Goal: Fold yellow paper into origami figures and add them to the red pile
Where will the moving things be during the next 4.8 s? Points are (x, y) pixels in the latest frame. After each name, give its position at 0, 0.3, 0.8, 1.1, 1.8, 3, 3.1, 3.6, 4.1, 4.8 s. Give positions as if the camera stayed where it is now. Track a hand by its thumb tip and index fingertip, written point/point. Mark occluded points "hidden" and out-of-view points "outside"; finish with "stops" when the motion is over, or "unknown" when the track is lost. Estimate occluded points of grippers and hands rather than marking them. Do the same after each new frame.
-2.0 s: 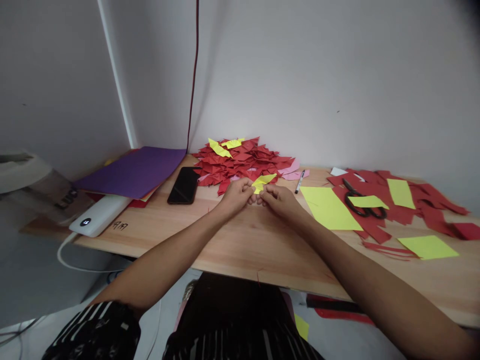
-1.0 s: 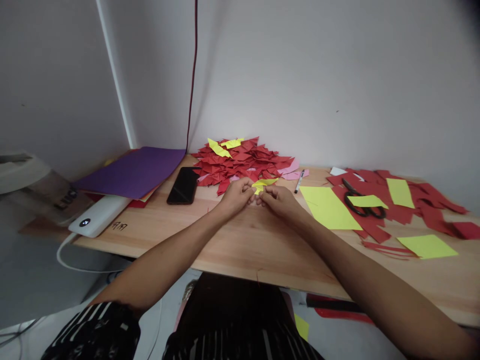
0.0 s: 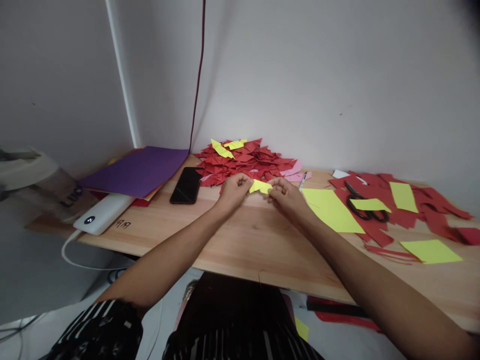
left hand: (254, 182)/(251, 186) (250, 180)/(252, 173) (262, 186)/(262, 188) (259, 186)/(262, 189) (260, 190)/(262, 189) (259, 191)/(261, 191) (257, 190)/(260, 190) (258, 190)/(260, 190) (256, 186)/(256, 186) (258, 191)/(261, 191)
right hand: (267, 189)/(269, 186) (268, 188)/(270, 184) (266, 187)/(267, 184) (265, 188)/(265, 187) (267, 189)/(267, 193) (266, 192)/(265, 198) (266, 192)/(264, 197) (266, 191)/(266, 197) (268, 193)/(263, 196) (265, 194)/(264, 200)

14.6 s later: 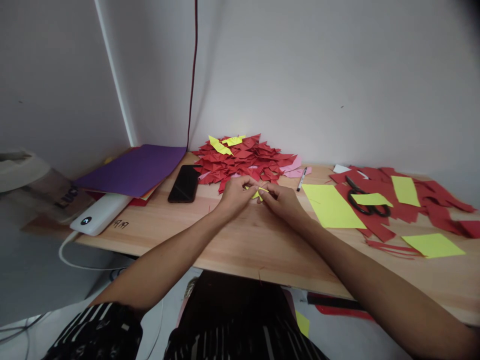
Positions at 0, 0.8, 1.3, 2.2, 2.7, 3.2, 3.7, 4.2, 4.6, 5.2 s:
folded yellow origami paper: (258, 193) (258, 193) (258, 193) (258, 193) (260, 188) (263, 182) (255, 180) (256, 179) (254, 182) (261, 180)
left hand: (256, 188)/(259, 190) (256, 188)/(258, 190) (256, 189)/(258, 190) (257, 188)/(258, 189) (257, 186)/(256, 184) (256, 178)/(253, 191) (258, 186)/(260, 191) (257, 183)/(257, 188) (253, 178)/(251, 187) (262, 187)/(257, 186)
right hand: (260, 192)/(260, 200) (260, 191)/(260, 200) (260, 192)/(260, 201) (263, 190)/(261, 198) (268, 185)/(266, 187) (272, 182)/(269, 181) (268, 188)/(262, 185) (265, 187)/(263, 187) (264, 188)/(263, 190) (264, 188)/(267, 191)

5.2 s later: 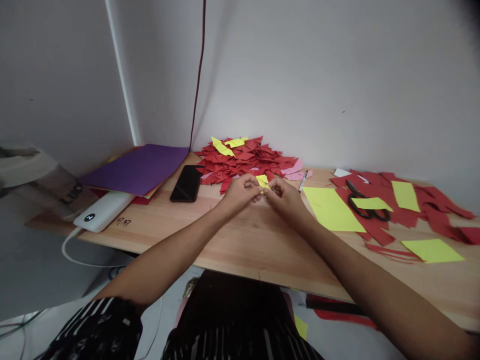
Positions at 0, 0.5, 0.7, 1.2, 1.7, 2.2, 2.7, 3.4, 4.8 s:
left hand: (263, 188)/(259, 187) (262, 191)/(261, 188) (259, 191)/(259, 185) (263, 191)/(260, 193) (259, 193)/(258, 197) stops

